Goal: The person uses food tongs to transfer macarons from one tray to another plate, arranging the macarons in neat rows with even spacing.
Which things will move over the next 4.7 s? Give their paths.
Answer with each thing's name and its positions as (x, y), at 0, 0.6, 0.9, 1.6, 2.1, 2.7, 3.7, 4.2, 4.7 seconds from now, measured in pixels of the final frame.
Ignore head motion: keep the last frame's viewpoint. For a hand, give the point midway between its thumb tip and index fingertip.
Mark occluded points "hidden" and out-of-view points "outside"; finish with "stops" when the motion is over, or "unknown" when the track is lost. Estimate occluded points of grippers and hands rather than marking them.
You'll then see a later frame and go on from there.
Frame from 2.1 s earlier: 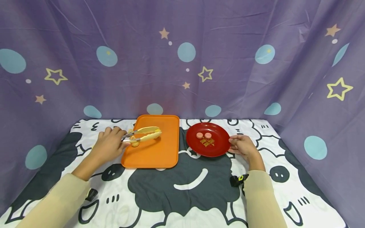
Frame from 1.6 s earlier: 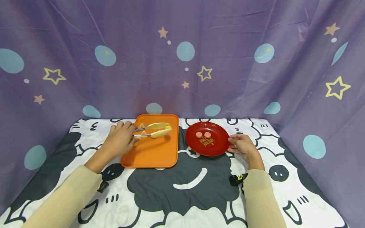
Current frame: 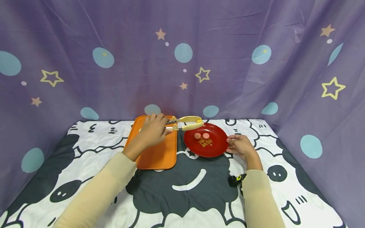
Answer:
cream and steel food tongs: (179, 125) (187, 127) (192, 129) (195, 132) (197, 133) (196, 133) (189, 130) (175, 131) (160, 133)
yellow macaron: (200, 122) (208, 125) (212, 127) (214, 131) (215, 133) stops
left hand: (167, 126) (177, 128) (181, 129) (185, 132) (186, 133) (185, 133) (177, 133) (164, 133) (149, 136)

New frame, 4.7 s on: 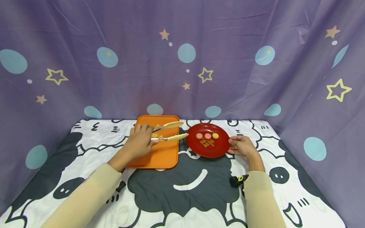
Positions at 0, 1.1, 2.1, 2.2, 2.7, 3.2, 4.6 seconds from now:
cream and steel food tongs: (163, 133) (135, 139) stops
left hand: (152, 135) (122, 142) stops

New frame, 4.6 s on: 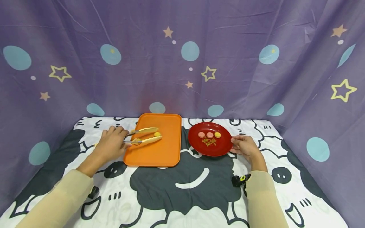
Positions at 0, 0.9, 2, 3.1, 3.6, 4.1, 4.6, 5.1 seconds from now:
cream and steel food tongs: (136, 137) (137, 138) (136, 138) (144, 135) (153, 134) (160, 134) (169, 135) (179, 135)
yellow macaron: (157, 134) (157, 134) (157, 134) (166, 132) (175, 131) (182, 132) (192, 133) (201, 134)
left hand: (125, 139) (125, 140) (125, 140) (133, 136) (143, 135) (150, 136) (160, 135) (169, 135)

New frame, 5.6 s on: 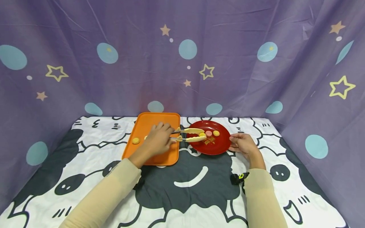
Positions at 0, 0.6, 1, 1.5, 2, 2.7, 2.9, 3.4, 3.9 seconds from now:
cream and steel food tongs: (181, 135) (184, 136) (184, 136) (185, 136) (178, 133) (154, 134) (146, 135) (127, 140) (113, 147)
left hand: (171, 136) (174, 136) (174, 137) (175, 137) (168, 135) (144, 136) (136, 137) (116, 142) (103, 150)

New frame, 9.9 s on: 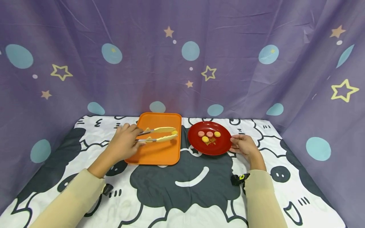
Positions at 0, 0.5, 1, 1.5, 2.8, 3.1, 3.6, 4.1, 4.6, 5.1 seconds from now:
cream and steel food tongs: (151, 136) (165, 134) (179, 133) (188, 132) (195, 135) (196, 135) (196, 135) (196, 135) (194, 130) (183, 127)
yellow macaron: (175, 132) (188, 133) (202, 132) (210, 131) (214, 136) (214, 136) stops
left hand: (140, 138) (155, 136) (169, 135) (178, 133) (184, 136) (185, 136) (185, 136) (186, 136) (183, 133) (173, 129)

